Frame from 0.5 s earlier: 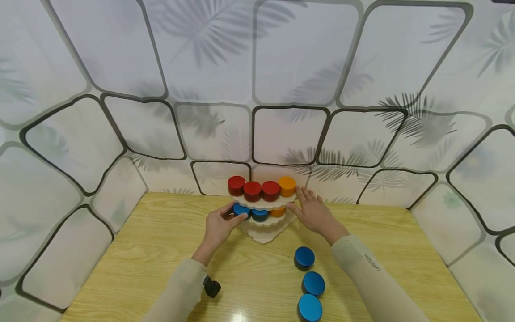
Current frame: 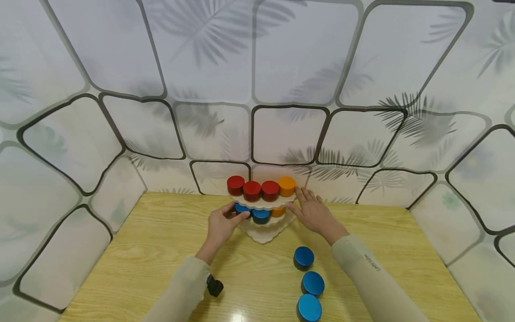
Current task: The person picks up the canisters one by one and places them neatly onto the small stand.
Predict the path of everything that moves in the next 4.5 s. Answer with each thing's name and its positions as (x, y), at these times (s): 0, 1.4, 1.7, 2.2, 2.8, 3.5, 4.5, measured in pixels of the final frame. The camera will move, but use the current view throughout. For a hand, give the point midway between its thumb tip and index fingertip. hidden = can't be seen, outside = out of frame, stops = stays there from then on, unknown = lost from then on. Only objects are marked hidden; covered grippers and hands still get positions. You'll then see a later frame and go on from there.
left hand: (242, 206) (246, 205) (246, 205) (244, 205) (239, 217) (264, 241) (291, 249)

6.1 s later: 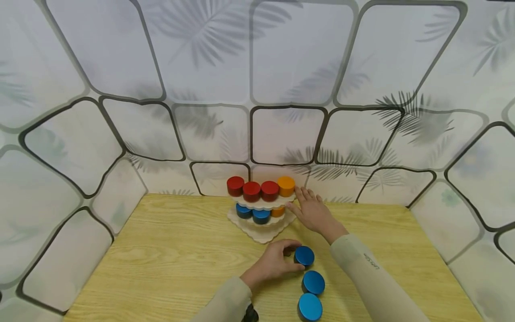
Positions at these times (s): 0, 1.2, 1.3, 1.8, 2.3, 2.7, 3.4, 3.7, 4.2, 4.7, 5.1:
blue round canister: (304, 257) (295, 246) (294, 245) (288, 240) (283, 237) (281, 236) (281, 234) (280, 233) (279, 229) stops
left hand: (303, 255) (295, 245) (294, 244) (288, 238) (284, 236) (282, 234) (281, 233) (279, 232) (275, 230) (275, 230) (276, 234)

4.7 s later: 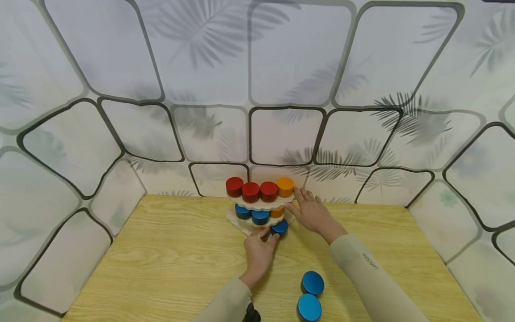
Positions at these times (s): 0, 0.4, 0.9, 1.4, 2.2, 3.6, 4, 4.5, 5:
left hand: (275, 230) (275, 235) (291, 254) (299, 267) (300, 283) (307, 303) stops

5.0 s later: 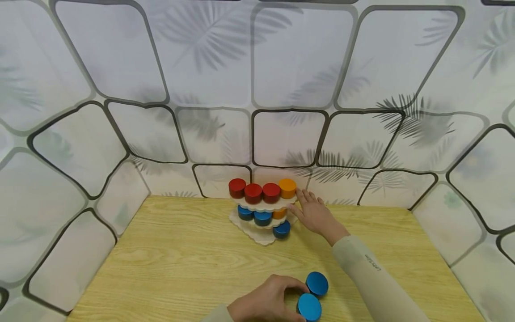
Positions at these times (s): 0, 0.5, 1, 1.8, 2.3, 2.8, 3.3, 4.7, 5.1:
blue round canister: (309, 308) (303, 302) (288, 286) (270, 256) (265, 245) (265, 239) stops
left hand: (309, 305) (303, 299) (288, 283) (270, 255) (266, 244) (263, 238) (261, 233) (227, 201) (231, 195)

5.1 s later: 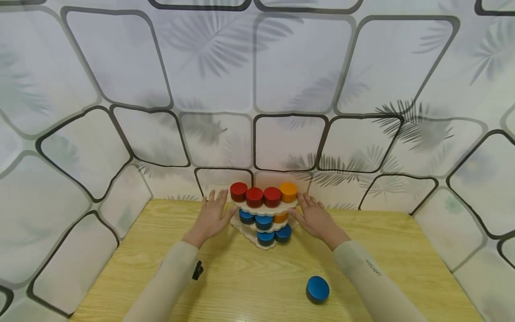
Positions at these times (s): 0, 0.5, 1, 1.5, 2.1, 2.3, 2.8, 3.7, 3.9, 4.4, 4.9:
blue round canister: (318, 290) (318, 290) (318, 290) (318, 290) (318, 289) (318, 289) (315, 288) (268, 268) (260, 261) (249, 254) (247, 248)

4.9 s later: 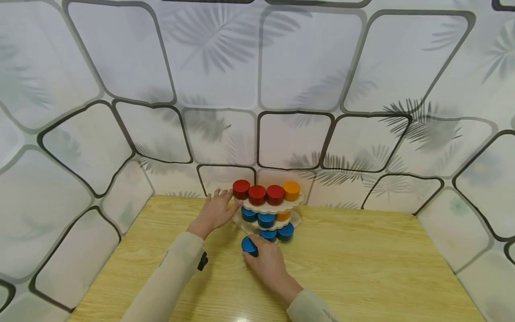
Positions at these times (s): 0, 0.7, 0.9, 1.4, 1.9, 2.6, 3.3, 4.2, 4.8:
blue round canister: (249, 246) (248, 246) (249, 244) (250, 241) (250, 242) (251, 236) stops
right hand: (247, 243) (248, 244) (248, 243) (249, 240) (250, 240) (254, 235) (253, 239) (260, 246) (296, 239)

